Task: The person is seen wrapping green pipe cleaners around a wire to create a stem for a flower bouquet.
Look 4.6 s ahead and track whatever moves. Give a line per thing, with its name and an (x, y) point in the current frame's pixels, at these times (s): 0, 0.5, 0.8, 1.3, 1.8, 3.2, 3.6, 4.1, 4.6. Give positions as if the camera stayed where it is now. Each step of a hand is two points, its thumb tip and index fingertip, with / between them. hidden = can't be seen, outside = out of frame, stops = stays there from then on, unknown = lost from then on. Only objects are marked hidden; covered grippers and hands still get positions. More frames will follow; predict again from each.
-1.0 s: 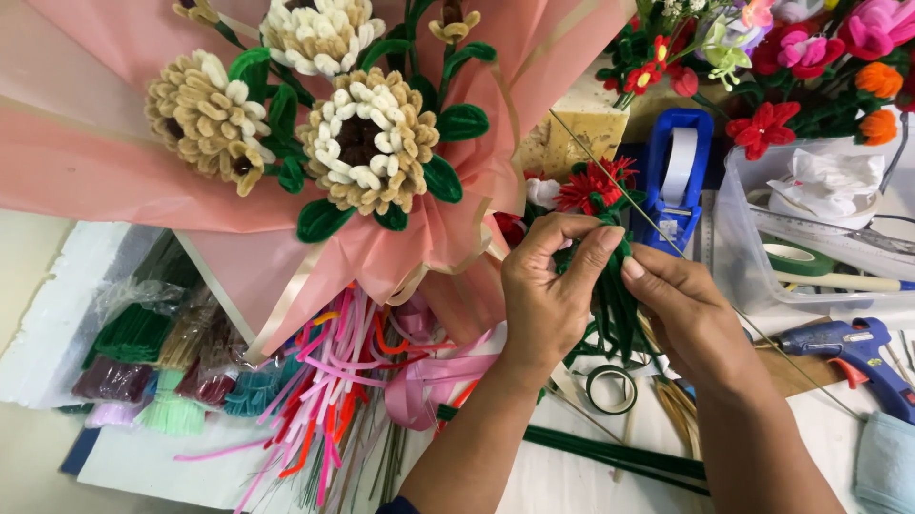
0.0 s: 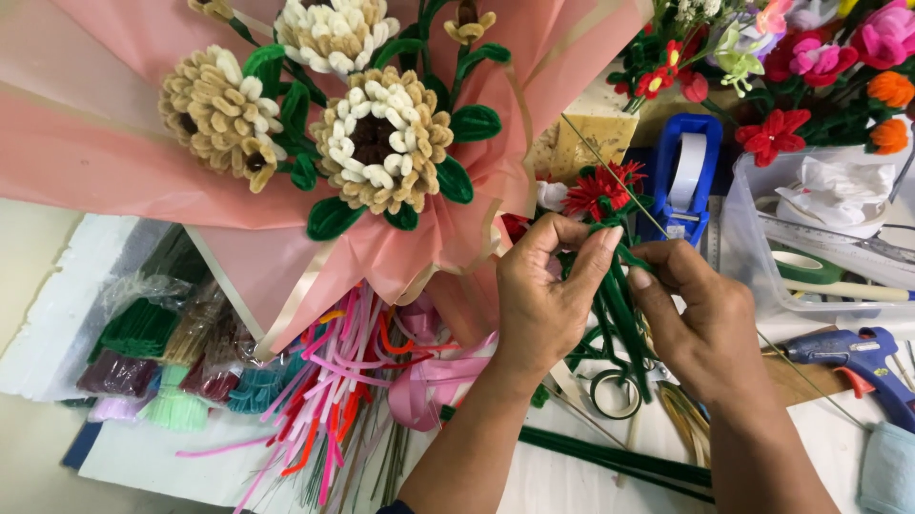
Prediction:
bunch of green pipe cleaners: (613, 278) (606, 271) (603, 267) (601, 265) (615, 263) (624, 261) (608, 267) (618, 277) (617, 277)
left hand: (612, 235)/(600, 251) (597, 226)/(588, 239) (594, 227)/(586, 238) (588, 220)/(584, 231) (611, 236)/(604, 243) (617, 231)/(638, 224) (609, 228)/(631, 221) (633, 238)/(652, 228) (631, 238)/(647, 222)
right hand: (637, 277)/(634, 262) (622, 289)/(631, 293) (630, 282)/(638, 299) (619, 283)/(644, 312) (621, 281)/(630, 302) (626, 287)/(622, 315) (634, 270)/(635, 242) (646, 252)/(645, 258) (647, 252)/(643, 269)

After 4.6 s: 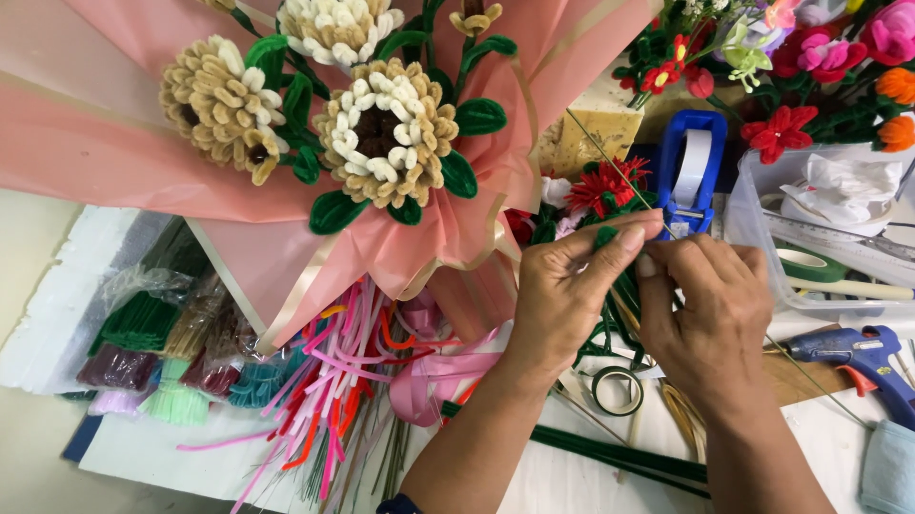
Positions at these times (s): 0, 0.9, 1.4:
bunch of green pipe cleaners: (623, 274) (606, 259) (605, 234)
left hand: (638, 234)/(655, 218) (579, 204)/(617, 201) (575, 185)/(618, 172)
right hand: (653, 249)/(649, 266) (630, 274)/(607, 292) (627, 263)/(603, 263)

